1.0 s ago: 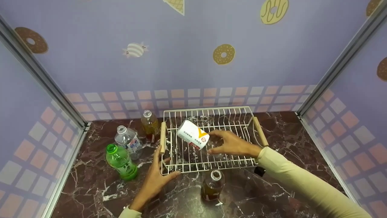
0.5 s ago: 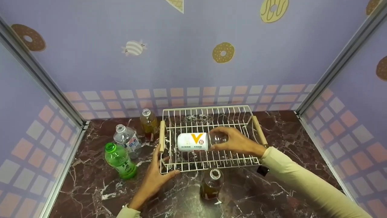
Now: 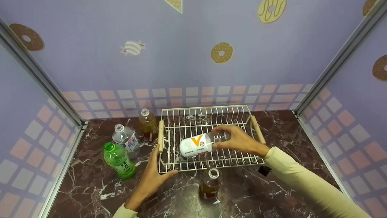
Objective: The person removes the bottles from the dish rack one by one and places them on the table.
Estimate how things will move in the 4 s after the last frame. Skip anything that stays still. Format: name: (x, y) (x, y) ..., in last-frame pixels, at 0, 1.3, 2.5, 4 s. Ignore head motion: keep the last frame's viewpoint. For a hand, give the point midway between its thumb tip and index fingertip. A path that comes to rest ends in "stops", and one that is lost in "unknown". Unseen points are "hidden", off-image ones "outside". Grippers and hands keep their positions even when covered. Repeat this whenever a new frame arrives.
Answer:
clear bottle with white and orange label: (204, 143) (198, 153) (183, 163) (144, 174)
left hand: (166, 154) (182, 155) (181, 163) (145, 171)
right hand: (211, 137) (206, 145) (200, 147) (215, 137)

